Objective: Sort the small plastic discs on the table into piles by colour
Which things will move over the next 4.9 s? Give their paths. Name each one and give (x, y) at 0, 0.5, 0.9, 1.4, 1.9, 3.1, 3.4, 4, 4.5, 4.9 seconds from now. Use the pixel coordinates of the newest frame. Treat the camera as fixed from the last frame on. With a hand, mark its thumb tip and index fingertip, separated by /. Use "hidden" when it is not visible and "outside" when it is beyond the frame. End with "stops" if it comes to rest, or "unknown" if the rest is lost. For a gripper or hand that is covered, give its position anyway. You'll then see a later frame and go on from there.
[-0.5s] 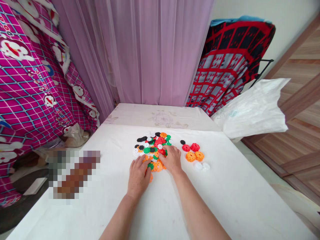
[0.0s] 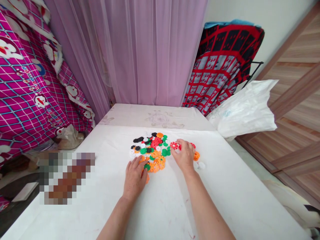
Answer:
red plastic disc: (174, 145) (185, 146) (182, 147) (182, 147) (182, 147) hidden hidden hidden hidden hidden
red plastic disc: hidden hidden hidden (157, 142) (154, 144) (184, 146) (184, 146) (182, 147) hidden hidden
red plastic disc: hidden hidden hidden hidden hidden hidden (154, 144) (154, 144) (176, 142) (186, 145)
left hand: (144, 169)/(147, 163) (144, 169)/(148, 162) (144, 169)/(148, 162) (143, 168)/(147, 161) (137, 162)/(140, 156) stops
right hand: (173, 148)/(176, 141) (182, 146)/(185, 140) (181, 151)/(179, 149) (162, 149)/(159, 146) (153, 147)/(155, 144) (183, 146)/(183, 146) (176, 148)/(174, 147) (154, 147)/(152, 140) (175, 144)/(176, 139) (184, 147)/(184, 143)

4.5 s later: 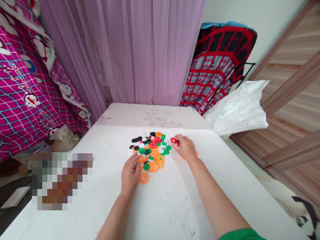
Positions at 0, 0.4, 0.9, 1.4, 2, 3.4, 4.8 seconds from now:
red plastic disc: (175, 141) (184, 144) (186, 144) (189, 145) hidden hidden hidden
red plastic disc: hidden hidden (157, 140) (157, 140) (173, 139) (189, 145) hidden
red plastic disc: hidden hidden hidden hidden (153, 145) (152, 144) (182, 143)
right hand: (174, 143)/(174, 138) (182, 146)/(183, 142) (179, 143)/(176, 142) (155, 141)/(158, 137) (172, 140)/(173, 135) (152, 147)/(152, 143) (181, 145)/(181, 139)

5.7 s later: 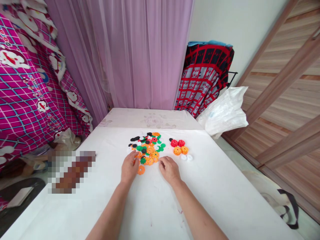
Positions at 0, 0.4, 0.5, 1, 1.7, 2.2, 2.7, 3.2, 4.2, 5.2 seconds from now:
orange plastic disc: hidden hidden hidden (154, 160) (154, 164) (153, 164) (157, 163) (186, 148) stops
orange plastic disc: hidden hidden hidden (157, 154) (157, 154) (157, 154) (157, 154) (157, 154) (157, 154) (179, 149)
orange plastic disc: (141, 170) (142, 168) (143, 166) (150, 156) stops
left hand: (137, 158)/(139, 153) (148, 175)/(145, 161) (148, 171)/(144, 159) (145, 159)/(139, 149) (138, 165)/(141, 161) stops
right hand: (161, 163)/(158, 162) (150, 172)/(148, 162) (151, 169)/(150, 160) (157, 166)/(154, 160) (157, 168)/(155, 163) (154, 166)/(152, 160) (164, 161)/(162, 163) (189, 146)/(189, 148) (172, 152)/(171, 154) (182, 147)/(181, 150)

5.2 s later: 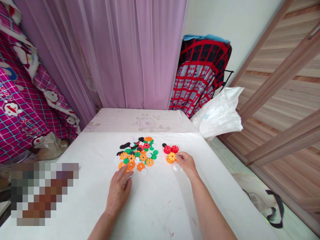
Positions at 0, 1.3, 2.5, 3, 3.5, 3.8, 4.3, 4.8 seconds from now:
orange plastic disc: (150, 162) (150, 161) (178, 156) (174, 157) (172, 158) stops
right hand: (176, 155)/(175, 157) (150, 164)/(153, 162) (178, 156)/(178, 162) (174, 162)/(171, 156) (172, 160)/(171, 157) (171, 160)/(170, 156) (166, 158)/(166, 157) (139, 171)/(143, 164)

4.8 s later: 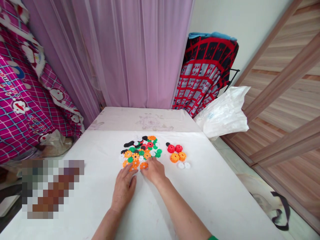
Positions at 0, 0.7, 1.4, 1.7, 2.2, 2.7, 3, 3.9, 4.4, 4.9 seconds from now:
orange plastic disc: (144, 165) (183, 154) (182, 156) (182, 156) (182, 156) (182, 156) hidden hidden hidden hidden
orange plastic disc: (147, 155) (147, 155) (147, 155) (147, 155) (148, 155) (150, 154) (182, 152) (177, 155) (175, 157) (175, 157)
right hand: (143, 169)/(146, 163) (188, 151)/(187, 152) (188, 153)/(187, 154) (177, 152)/(175, 154) (147, 158)/(149, 154) (150, 157)/(152, 153) (181, 154)/(181, 150) (174, 157)/(171, 157) (143, 164)/(140, 159) (152, 176)/(151, 170)

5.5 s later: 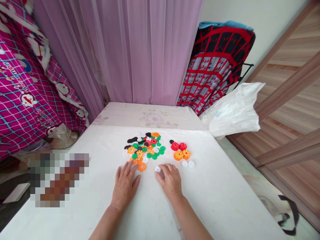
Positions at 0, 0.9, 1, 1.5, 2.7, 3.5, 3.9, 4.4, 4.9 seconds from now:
white plastic disc: (158, 169) (191, 163) stops
white plastic disc: hidden hidden hidden (159, 172) (185, 163) stops
left hand: (137, 175)/(138, 165) (137, 175)/(138, 166) (137, 175)/(138, 166) (137, 175)/(138, 165) (136, 175)/(140, 166) (136, 174)/(139, 165) (136, 174)/(139, 166) (133, 169)/(133, 166) (133, 167)/(135, 161)
right hand: (159, 171)/(158, 168) (192, 164)/(192, 163) (192, 164)/(193, 163) (161, 172)/(157, 171) (183, 166)/(185, 163) (185, 165)/(185, 161) (151, 174)/(147, 168) (146, 170)/(144, 165) (141, 167)/(143, 163)

